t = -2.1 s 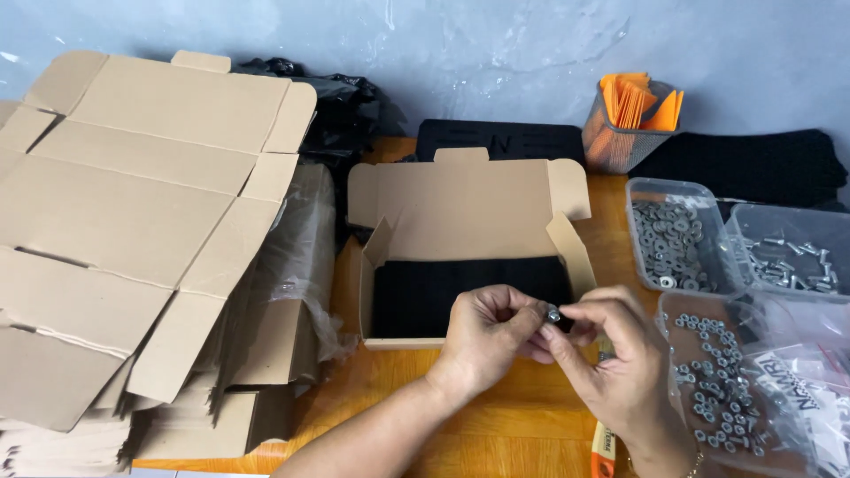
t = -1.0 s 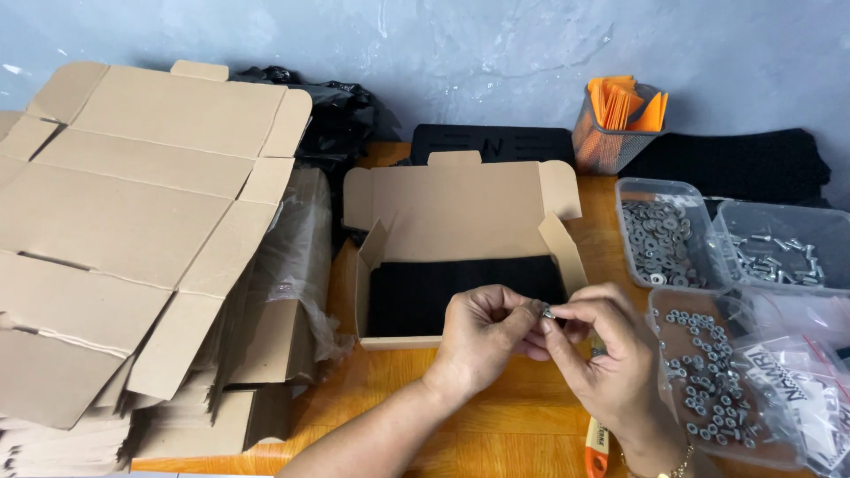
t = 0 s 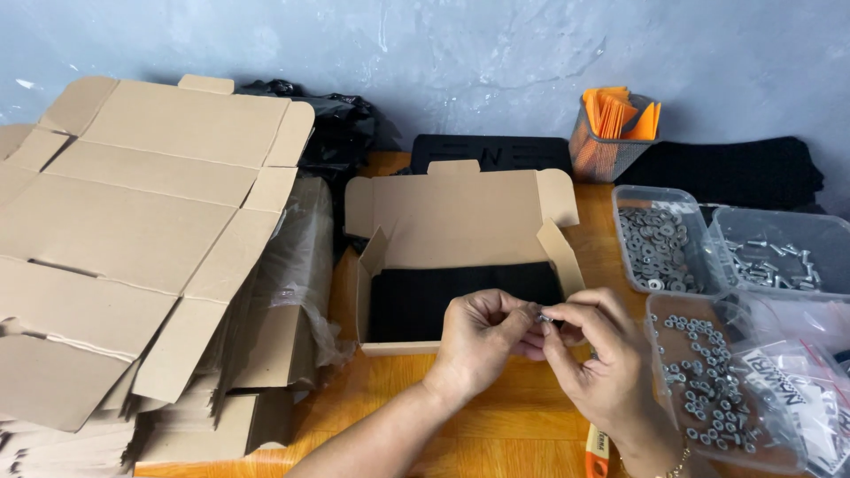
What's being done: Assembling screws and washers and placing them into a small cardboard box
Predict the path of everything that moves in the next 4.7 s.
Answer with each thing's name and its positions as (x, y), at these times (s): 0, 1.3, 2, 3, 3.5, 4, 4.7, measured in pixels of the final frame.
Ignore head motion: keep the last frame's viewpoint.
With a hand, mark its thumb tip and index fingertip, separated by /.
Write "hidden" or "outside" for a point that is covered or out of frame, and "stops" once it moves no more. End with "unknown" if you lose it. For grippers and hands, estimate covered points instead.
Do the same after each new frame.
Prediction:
right hand: (550, 323)/(545, 311) (551, 323)/(552, 314) (563, 319)/(566, 312) (556, 330)/(559, 316) stops

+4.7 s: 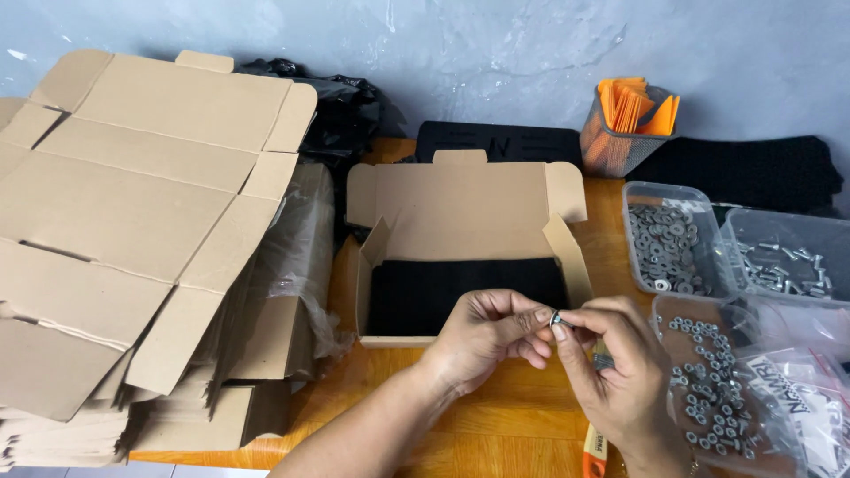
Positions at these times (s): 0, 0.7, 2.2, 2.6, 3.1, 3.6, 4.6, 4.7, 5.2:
silver screw with washer and nut: (556, 319) (557, 312) (557, 325) (547, 314) (550, 321) (556, 332) (561, 334) (563, 334) (559, 323)
left hand: (546, 316)/(550, 321) (546, 308)/(551, 317) (544, 324)/(550, 321) (534, 312)/(541, 306) (536, 320)/(539, 318) (543, 330)/(545, 325) (545, 331)/(550, 327) (547, 330)/(551, 328) (544, 323)/(546, 320)

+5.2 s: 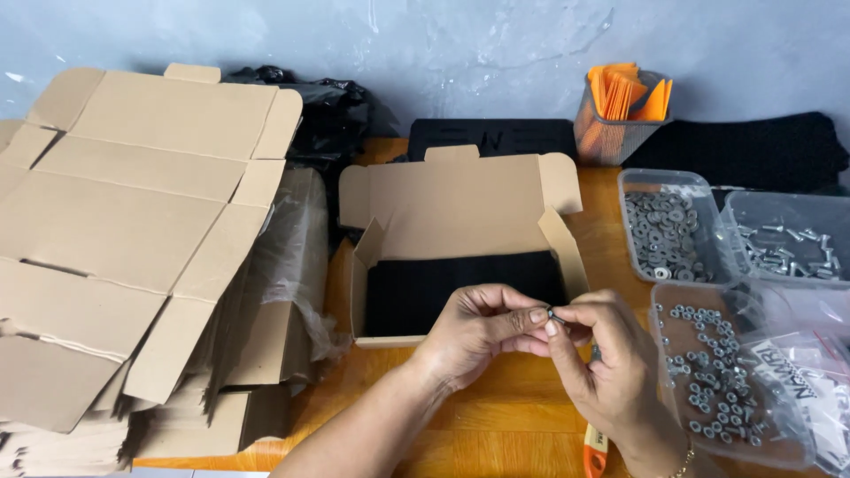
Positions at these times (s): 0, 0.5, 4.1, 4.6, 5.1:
silver screw with washer and nut: (552, 315) (477, 266) (467, 297) stops
left hand: (538, 315)/(541, 313) (465, 264)/(474, 263) unknown
right hand: (554, 324)/(561, 316) (690, 417)/(608, 350) (538, 312)/(542, 321) (538, 326)/(541, 335) (661, 360)/(660, 345)

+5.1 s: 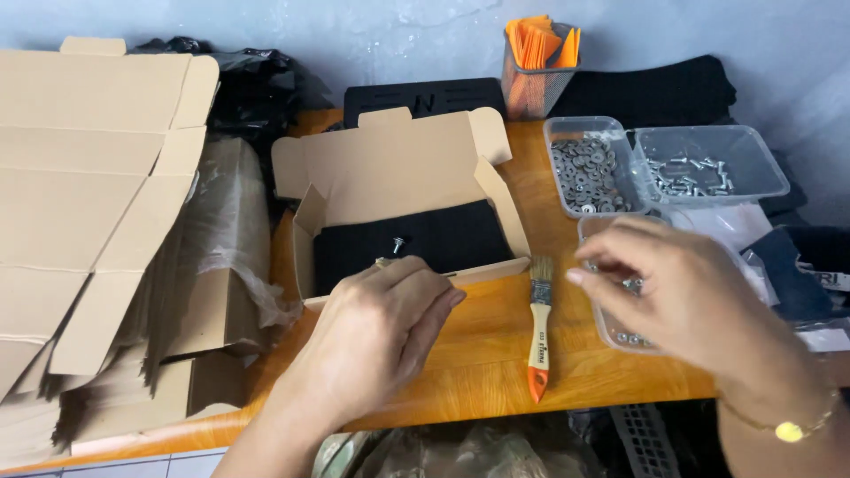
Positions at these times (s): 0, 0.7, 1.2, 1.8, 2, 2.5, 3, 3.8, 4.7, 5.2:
silver screw: hidden hidden hidden hidden hidden (666, 138) (440, 212) (436, 205) (444, 220) (472, 262)
flat metal washer: hidden hidden hidden hidden hidden hidden hidden hidden (567, 179) (488, 267)
left hand: (454, 294)/(436, 310) (417, 182)/(412, 198) (413, 195)/(410, 211) (412, 195)/(408, 211) (409, 194)/(406, 207) (408, 194)/(405, 208) (429, 212)/(449, 214) (426, 218)/(435, 207) (433, 230)/(442, 220) (455, 273)/(467, 261)
right hand: (579, 275)/(578, 264) (655, 183)/(665, 169) (654, 182)/(653, 177) (661, 189)/(667, 185) (660, 191)/(661, 188) (670, 145)/(660, 140) (450, 206)/(445, 194) (577, 208)/(575, 183) (573, 185)/(567, 181) (498, 277)/(488, 253)

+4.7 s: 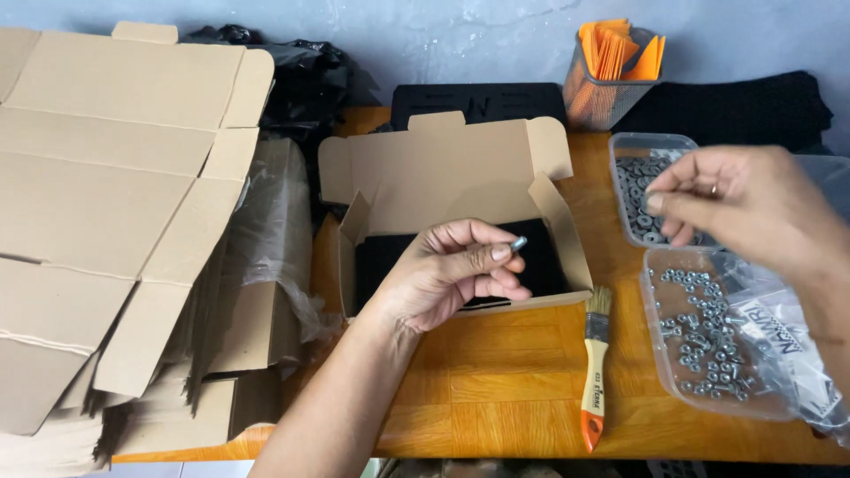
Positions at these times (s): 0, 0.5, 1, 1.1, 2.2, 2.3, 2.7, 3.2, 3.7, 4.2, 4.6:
silver screw: (518, 244) (549, 296) (540, 292) (539, 289) (536, 279) (545, 280) (553, 284) (553, 281) (524, 253) (504, 237) (502, 236)
flat metal washer: (651, 202) (568, 304) (547, 292) (544, 289) (533, 278) (537, 279) (545, 283) (547, 279) (523, 253) (503, 237) (501, 236)
left hand: (504, 254)/(515, 243) (529, 307)/(542, 294) (525, 303)/(535, 288) (528, 301)/(535, 286) (528, 268)/(543, 258) (520, 256)/(538, 259) (532, 281)/(547, 277) (536, 282)/(551, 268) (513, 255)/(524, 249) (492, 237)/(504, 224) (488, 235)/(501, 223)
right hand: (657, 209)/(650, 203) (579, 317)/(569, 289) (557, 302)/(545, 276) (557, 301)/(545, 276) (541, 283)/(541, 270) (550, 287)/(552, 271) (557, 288)/(556, 277) (549, 288)/(553, 271) (640, 344)/(642, 299) (680, 342)/(679, 319) (695, 335)/(686, 322)

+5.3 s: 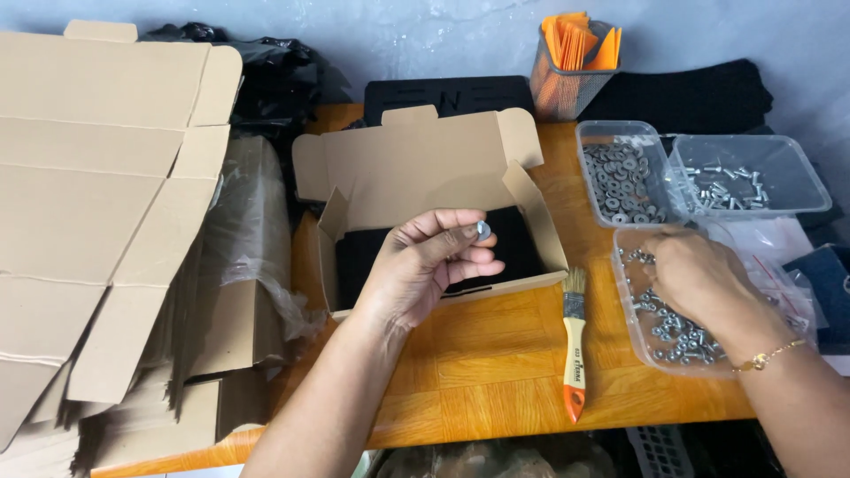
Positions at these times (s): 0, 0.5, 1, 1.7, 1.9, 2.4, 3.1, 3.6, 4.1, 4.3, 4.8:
silver screw: (483, 230) (487, 233) (488, 235) (505, 255) (509, 261) (505, 258) (505, 263) stops
flat metal washer: (482, 230) (485, 233) (487, 235) (498, 256) hidden hidden hidden hidden hidden hidden hidden
left hand: (471, 231)/(480, 219) (474, 234)/(485, 222) (475, 235)/(485, 223) (498, 256)/(503, 247) (503, 261)/(507, 254) (501, 257)/(506, 251) (501, 253)/(504, 248) (502, 253)/(503, 263) stops
right hand: (658, 275)/(649, 262) (653, 277)/(648, 270) (647, 272)/(641, 262) (520, 272)/(521, 253) (515, 271)/(514, 253) stops

